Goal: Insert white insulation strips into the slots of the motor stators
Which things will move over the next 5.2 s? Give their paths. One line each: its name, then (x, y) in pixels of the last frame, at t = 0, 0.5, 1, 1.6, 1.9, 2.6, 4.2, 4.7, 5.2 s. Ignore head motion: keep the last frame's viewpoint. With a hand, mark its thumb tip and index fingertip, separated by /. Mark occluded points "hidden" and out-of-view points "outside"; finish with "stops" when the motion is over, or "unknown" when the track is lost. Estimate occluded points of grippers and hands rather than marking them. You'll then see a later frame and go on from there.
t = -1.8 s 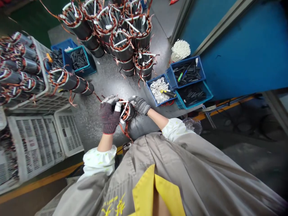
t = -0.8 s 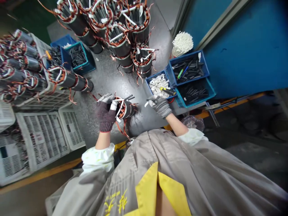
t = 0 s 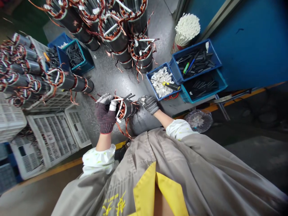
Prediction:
copper-wound motor stator: (121, 108) (121, 109) (121, 110) (115, 111) (114, 114) (116, 107) (95, 123) stops
copper-wound motor stator: (128, 109) (128, 109) hidden hidden hidden hidden (131, 106) (130, 109) (111, 99)
left hand: (112, 102)/(112, 97) (113, 102)/(112, 98) (113, 104)/(110, 99) (108, 110)/(100, 99) (104, 104)/(97, 94) (131, 111)/(126, 112) (126, 104)/(126, 100) (131, 110)/(128, 102) (113, 103)/(110, 100)
right hand: (140, 102)/(138, 102) (138, 95)/(135, 97) (97, 89)/(97, 92) (124, 105)/(120, 107) (111, 101)/(113, 94) (111, 76)/(116, 85) unknown

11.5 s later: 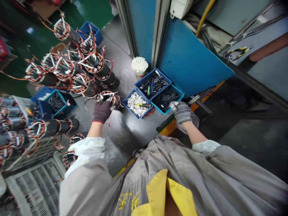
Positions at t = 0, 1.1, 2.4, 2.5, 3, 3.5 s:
copper-wound motor stator: (106, 100) (114, 139) (116, 137) (112, 142) (111, 143) (110, 145)
left hand: (112, 106)/(110, 101) (111, 134)/(111, 128) (117, 128)/(117, 128) (112, 133)/(111, 130) (115, 139)/(113, 136) (106, 135)/(101, 130)
right hand: (172, 105)/(170, 105) (126, 122)/(129, 122) (105, 125)/(106, 124) (107, 120)/(109, 123) (122, 142)/(124, 137) (115, 130)/(117, 129)

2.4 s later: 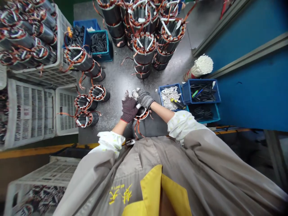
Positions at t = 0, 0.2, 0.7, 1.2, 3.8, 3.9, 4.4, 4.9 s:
copper-wound motor stator: (141, 110) (141, 111) (138, 110) (139, 111) (104, 109) stops
left hand: (141, 104)/(139, 103) (137, 104)/(137, 101) (136, 111)/(134, 107) (129, 102)/(127, 94) (169, 95)/(168, 91) (168, 96)/(170, 88) (163, 93)/(163, 90) (139, 106)/(141, 102)
right hand: (132, 92)/(132, 93) (143, 89)/(139, 93) (139, 118)/(141, 115) (144, 104)/(143, 104) unknown

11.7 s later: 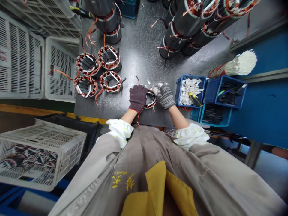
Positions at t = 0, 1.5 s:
left hand: (144, 95)/(145, 91) (148, 111)/(151, 102)

